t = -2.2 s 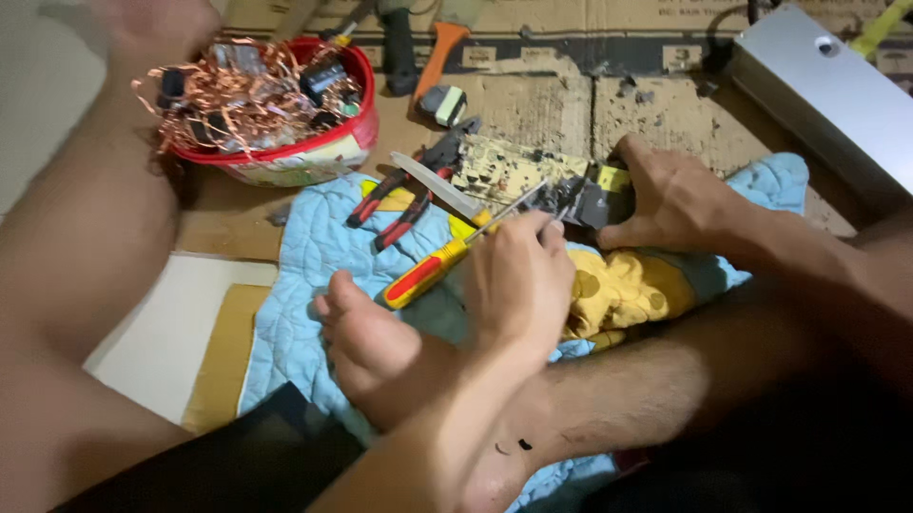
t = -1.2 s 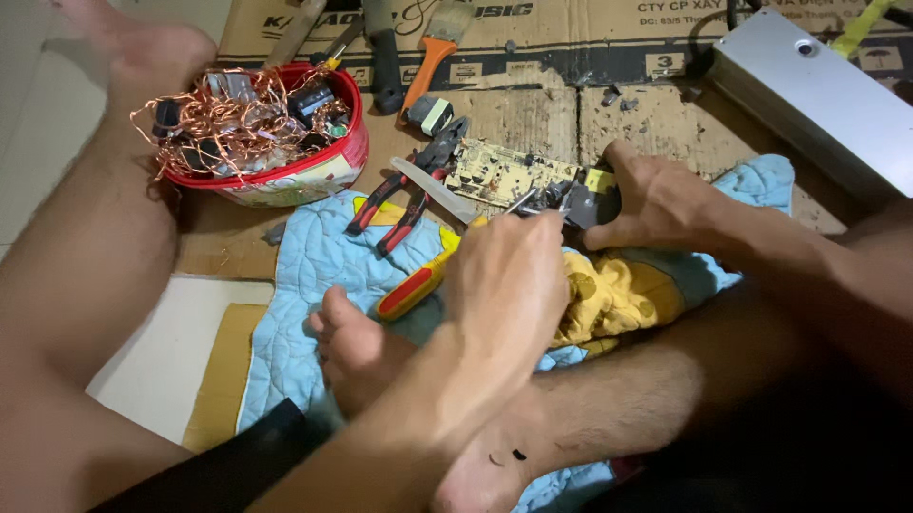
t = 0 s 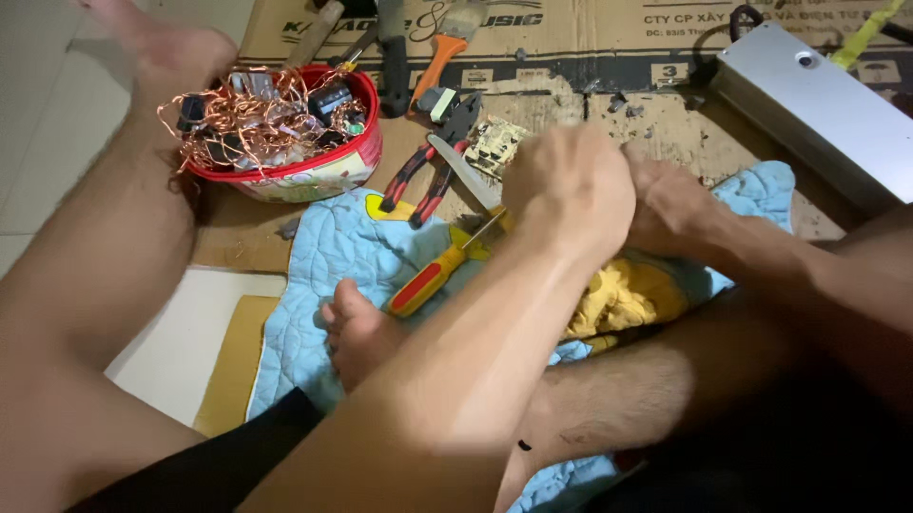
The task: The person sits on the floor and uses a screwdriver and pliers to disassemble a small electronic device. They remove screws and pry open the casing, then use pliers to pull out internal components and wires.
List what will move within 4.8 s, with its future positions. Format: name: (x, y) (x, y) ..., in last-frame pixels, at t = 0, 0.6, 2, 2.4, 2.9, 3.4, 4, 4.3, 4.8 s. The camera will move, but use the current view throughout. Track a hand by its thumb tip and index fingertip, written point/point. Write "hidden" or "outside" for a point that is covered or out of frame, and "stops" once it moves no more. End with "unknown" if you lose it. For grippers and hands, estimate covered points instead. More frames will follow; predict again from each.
circuit board with grey potting and black end: (499, 150) (553, 179) (557, 187) (555, 186) (553, 183) (553, 183) (556, 179) (548, 175) (544, 179)
amber-handled flat screwdriver: hidden (539, 212) (571, 228) (562, 230) (565, 215) (568, 232) (565, 228) (550, 245) (537, 250)
left hand: (593, 166)/(592, 206) (538, 214)/(547, 220) (532, 251)/(546, 254) (539, 244)/(543, 255) (528, 249)/(547, 246) (573, 242)/(573, 244) (572, 238)/(567, 238) (564, 243)/(559, 236) (546, 256)/(540, 248)
right hand: (625, 161)/(605, 156) (578, 243)/(615, 177) (602, 242)/(644, 185) (599, 240)/(646, 193) (605, 244)/(640, 190) (602, 243)/(642, 185) (585, 230)/(644, 187) (589, 220)/(585, 183) (580, 185)/(589, 175)

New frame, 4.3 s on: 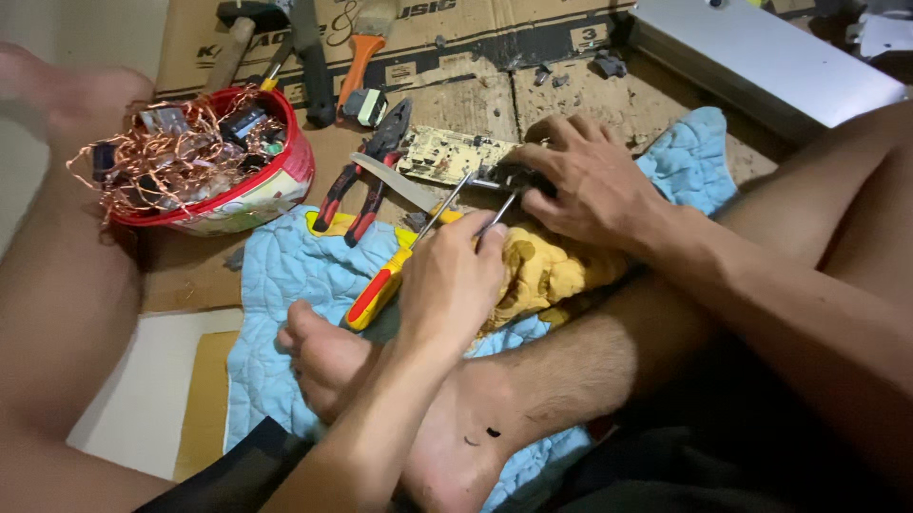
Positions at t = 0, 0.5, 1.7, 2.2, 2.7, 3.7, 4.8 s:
circuit board with grey potting and black end: (478, 160) (473, 164) (496, 162) (535, 165) (490, 158) (541, 174) (494, 155)
amber-handled flat screwdriver: (485, 231) (473, 238) (514, 187) (511, 197) (508, 207) hidden (482, 184)
left hand: (495, 227)/(495, 220) (479, 244)/(479, 235) (473, 223)/(488, 238) (489, 211)/(494, 215) (516, 254)/(506, 227) (491, 187)/(486, 191) (478, 186)/(482, 191)
right hand: (525, 198)/(517, 162) (508, 165)/(518, 153) (538, 214)/(569, 149) (536, 216)/(566, 155) (538, 223)/(581, 155) (541, 221)/(567, 161) (543, 212)/(577, 166)

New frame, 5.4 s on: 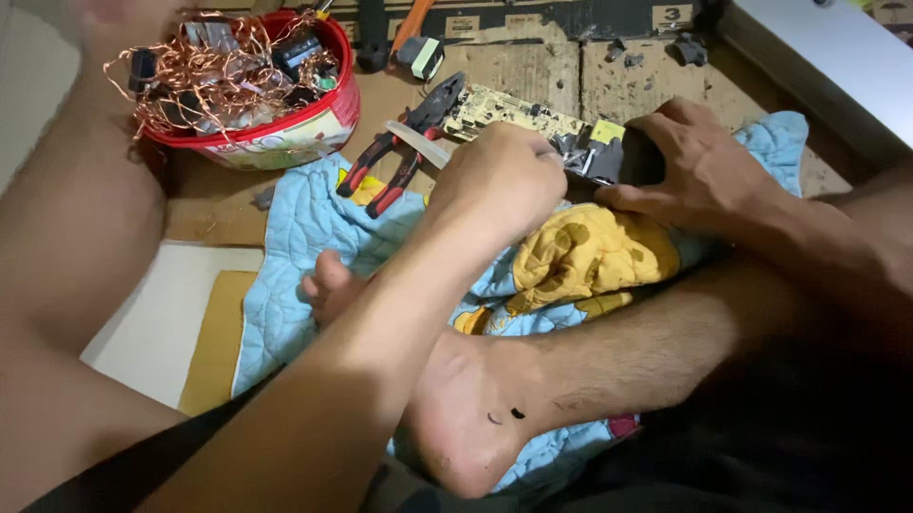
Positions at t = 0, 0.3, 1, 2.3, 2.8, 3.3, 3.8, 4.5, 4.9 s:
circuit board with grey potting and black end: (556, 137) (601, 153) (509, 134) (555, 124) (567, 157) (597, 73) (547, 151) (544, 186) (545, 188)
amber-handled flat screwdriver: (564, 154) (582, 168) hidden (584, 165) (503, 119) (409, 199) (390, 227) (385, 267) (385, 267)
yellow and red screwdriver: (435, 234) (435, 234) (435, 234) (435, 234) (435, 234) (435, 239) (433, 280) (448, 199) (451, 188)
left hand: (533, 176)/(551, 203) (525, 143)/(538, 169) (611, 191)/(605, 211) (585, 180)/(592, 175) (511, 128)/(529, 148) (412, 224)/(415, 185) (431, 292)/(413, 270) (453, 199)/(453, 181) (455, 192)/(459, 177)
right hand: (605, 199)/(632, 126) (608, 201)/(630, 126) (630, 187)/(624, 140) (604, 186)/(645, 127) (613, 204)/(618, 121) (662, 161)/(676, 86) (619, 210)/(630, 127) (617, 221)/(602, 142) (615, 223)/(600, 145)

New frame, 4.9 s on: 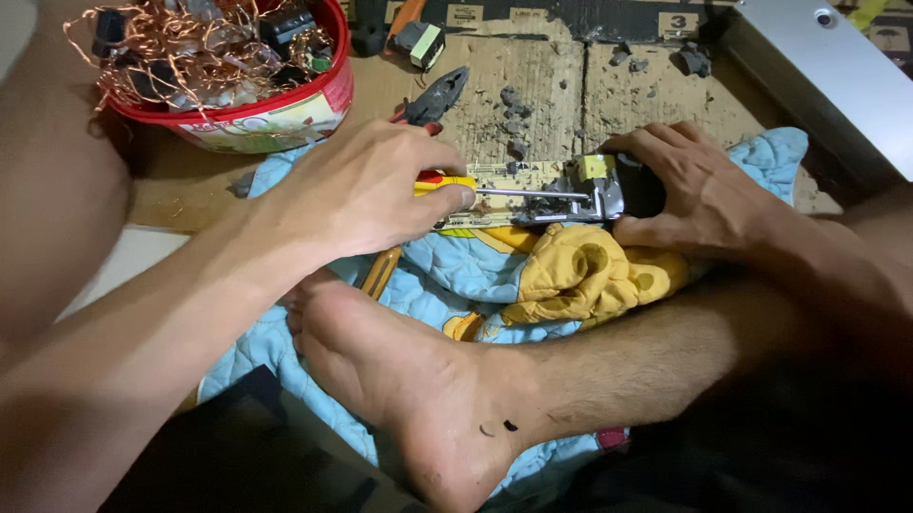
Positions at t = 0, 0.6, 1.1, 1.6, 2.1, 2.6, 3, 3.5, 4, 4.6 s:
circuit board with grey potting and black end: (546, 191) (549, 191) (548, 191) (547, 192) (545, 190) (546, 186) (546, 187) (544, 185) (544, 187) (608, 183)
left hand: (460, 190)/(462, 175) (463, 194)/(460, 172) (474, 191)/(455, 215) (428, 215)/(441, 185) (411, 197)/(413, 183) (398, 144)/(404, 219) (406, 175)/(405, 158) (413, 185)/(400, 155) (417, 172)/(411, 184) (408, 193)/(387, 158)
right hand: (617, 231)/(605, 149) (618, 230)/(606, 149) (616, 235)/(604, 151) (618, 231)/(605, 149) (620, 228)/(603, 150) (631, 216)/(625, 133) (616, 225)/(605, 149) (616, 231)/(610, 147) (615, 235)/(608, 149) (490, 198)/(508, 196)

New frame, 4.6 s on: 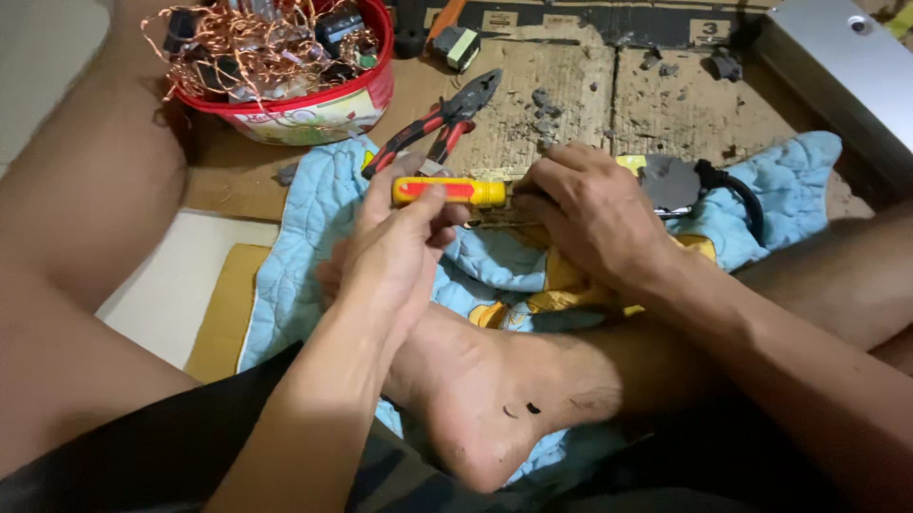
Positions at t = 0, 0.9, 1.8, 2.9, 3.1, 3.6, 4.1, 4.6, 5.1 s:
circuit board with grey potting and black end: (635, 185) (647, 195) (652, 186) (594, 202) (590, 201) (562, 191) stops
yellow and red screwdriver: (476, 192) (485, 207) (491, 199) (478, 190) (466, 184) (443, 167) (427, 163) (377, 169) (431, 171)
left hand: (440, 189)/(421, 156) (462, 192)/(432, 174) (458, 172)/(446, 194) (445, 193)/(436, 186) (432, 189)/(428, 182) (398, 171)/(409, 175) (375, 173)/(393, 177) (323, 190)/(354, 184) (390, 177)/(397, 174)
right hand: (518, 197)/(535, 195) (538, 205)/(540, 209) (538, 216)/(534, 198) (668, 160)/(664, 143) (652, 159)/(656, 145) (592, 157)/(597, 159) (591, 112)/(589, 128) outside (643, 226)/(647, 136)

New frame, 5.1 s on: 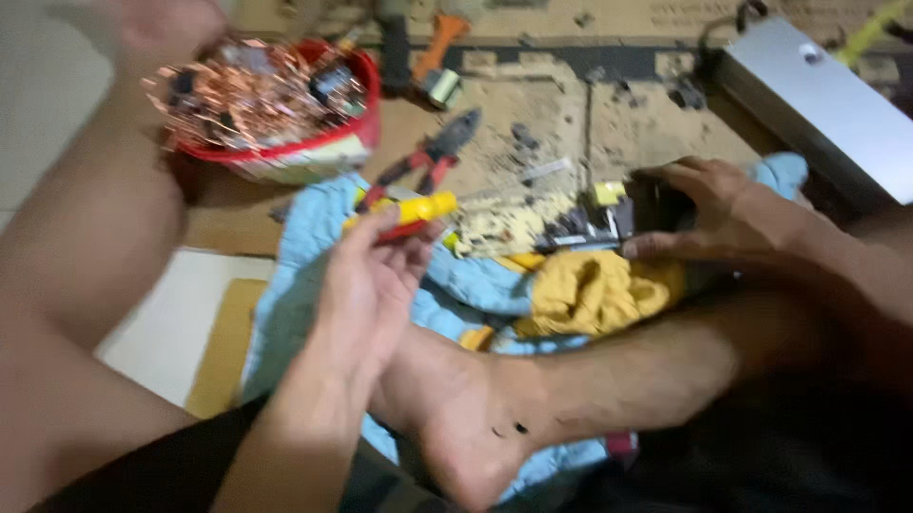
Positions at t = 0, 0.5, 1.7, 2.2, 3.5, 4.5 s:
circuit board with grey potting and black end: (556, 221) (571, 184) (506, 190) (563, 200) (571, 199) (573, 203)
amber-handled flat screwdriver: (431, 256) (431, 256) hidden (601, 195) (630, 235) (616, 237)
yellow and red screwdriver: (434, 208) (405, 205) (391, 217) stops
left hand: (396, 214)/(403, 210) (384, 232)/(370, 216) (612, 236)/(601, 232) (618, 262)/(615, 280) (623, 242)/(616, 272) (606, 241)/(611, 271)
right hand: (634, 257)/(637, 171) (619, 249)/(658, 164) (641, 247)/(651, 201) (632, 256)/(645, 203) (628, 246)/(652, 189) (622, 245)/(649, 189)

